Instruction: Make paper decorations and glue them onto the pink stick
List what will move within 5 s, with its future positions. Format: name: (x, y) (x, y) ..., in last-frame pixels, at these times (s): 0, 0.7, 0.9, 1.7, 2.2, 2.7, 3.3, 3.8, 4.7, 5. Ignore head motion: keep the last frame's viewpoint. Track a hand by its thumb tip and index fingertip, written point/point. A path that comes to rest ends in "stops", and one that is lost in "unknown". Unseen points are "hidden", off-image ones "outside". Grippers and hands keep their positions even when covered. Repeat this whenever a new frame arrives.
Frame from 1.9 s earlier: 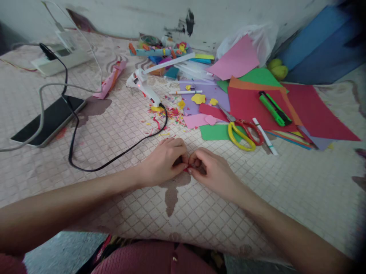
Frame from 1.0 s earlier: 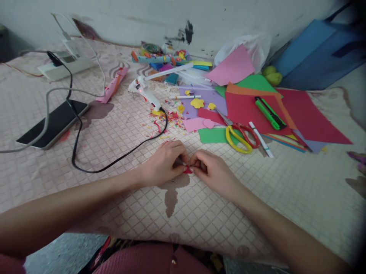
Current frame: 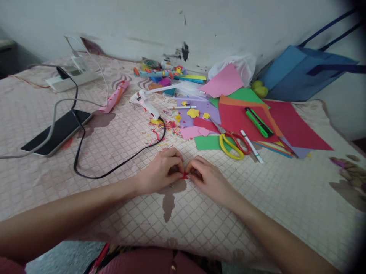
small red paper decoration: (185, 176) (184, 177) (184, 177) (184, 176) (185, 177) (184, 176) (182, 176) (183, 176) (183, 166) (183, 164)
left hand: (182, 175)/(183, 176) (181, 173)/(181, 176) (182, 173)/(179, 175) (182, 173)/(182, 174) (181, 173)/(183, 173) (180, 172)/(182, 172) (181, 170)/(182, 170) (180, 172)/(183, 170) (183, 165)/(178, 171) (184, 165)/(180, 171)
right hand: (192, 176)/(188, 176) (190, 174)/(189, 176) (190, 174)/(189, 174) (191, 174)/(188, 172) (197, 179)/(187, 179) (194, 189)/(182, 183) (193, 192)/(181, 186) (188, 173)/(186, 170) (185, 166)/(189, 170) (187, 164)/(189, 163)

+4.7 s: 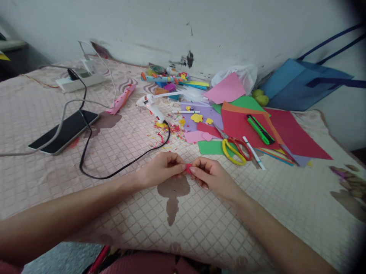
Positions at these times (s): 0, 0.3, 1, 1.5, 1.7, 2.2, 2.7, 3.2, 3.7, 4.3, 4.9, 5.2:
left hand: (189, 168)/(183, 173) (190, 167)/(185, 174) (190, 168)/(186, 175) (190, 172)/(186, 175) (190, 171)/(186, 175) (192, 174)/(186, 176) (191, 171)/(186, 176) (186, 164)/(189, 162) stops
right hand: (191, 168)/(193, 173) (193, 167)/(194, 165) (191, 169)/(193, 170) (191, 170)/(194, 171) (192, 165)/(193, 167) (189, 166)/(194, 173) (189, 166)/(190, 171) (194, 171)/(185, 172) (191, 172)/(184, 174) (188, 171)/(189, 169) stops

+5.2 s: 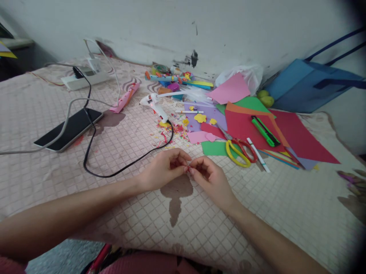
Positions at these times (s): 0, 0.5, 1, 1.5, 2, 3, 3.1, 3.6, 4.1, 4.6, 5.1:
small red paper decoration: (189, 169) (190, 169) (189, 172) (190, 170) (187, 170) (189, 156) (189, 160) (190, 161) stops
left hand: (190, 170)/(191, 164) (191, 171)/(192, 164) (191, 170)/(190, 164) (191, 170)/(189, 164) (192, 170)/(189, 166) (186, 153)/(186, 157) (186, 151)/(186, 157) (194, 162)/(190, 165) (192, 162)/(188, 166) (191, 163)/(189, 167) (188, 166)/(190, 168)
right hand: (191, 170)/(191, 168) (193, 171)/(193, 177) stops

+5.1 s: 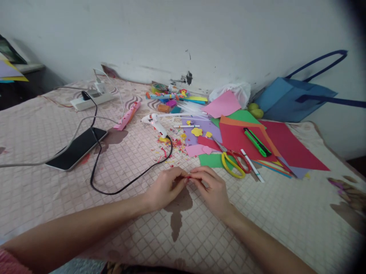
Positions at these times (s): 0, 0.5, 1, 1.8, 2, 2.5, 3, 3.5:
small red paper decoration: (189, 178) (190, 181) (187, 180) (189, 181) (188, 183) (188, 182) (187, 184) (184, 183)
left hand: (187, 180)/(190, 182) (186, 183)/(188, 186) (188, 178)/(187, 182) (185, 182)/(187, 184) (184, 184)/(187, 187) (186, 183)/(186, 186) (188, 182)/(186, 185) (184, 180)/(180, 183)
right hand: (194, 179)/(190, 179) (193, 181)/(188, 184) (192, 178)/(190, 177) (192, 182)/(187, 183) (192, 183)/(187, 188) (192, 177)/(190, 184) (189, 180)/(191, 190) (188, 180)/(189, 188)

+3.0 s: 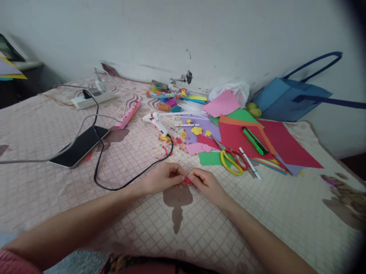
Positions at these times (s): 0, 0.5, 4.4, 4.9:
small red paper decoration: (188, 180) (185, 179) (128, 110) (126, 114)
left hand: (189, 178)/(186, 181) (185, 176)/(181, 179) (129, 110)/(128, 113) (126, 113)/(123, 115)

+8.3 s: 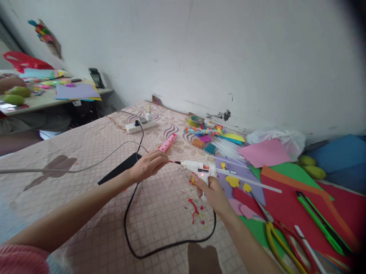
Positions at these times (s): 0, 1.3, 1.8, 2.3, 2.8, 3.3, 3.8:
small red paper decoration: (171, 162) (161, 146) stops
left hand: (166, 164)/(169, 164) (165, 147)/(161, 148) (165, 148)/(162, 148) (165, 148)/(162, 146) (164, 149)/(162, 146) (165, 147)/(162, 146) (162, 144)/(160, 145)

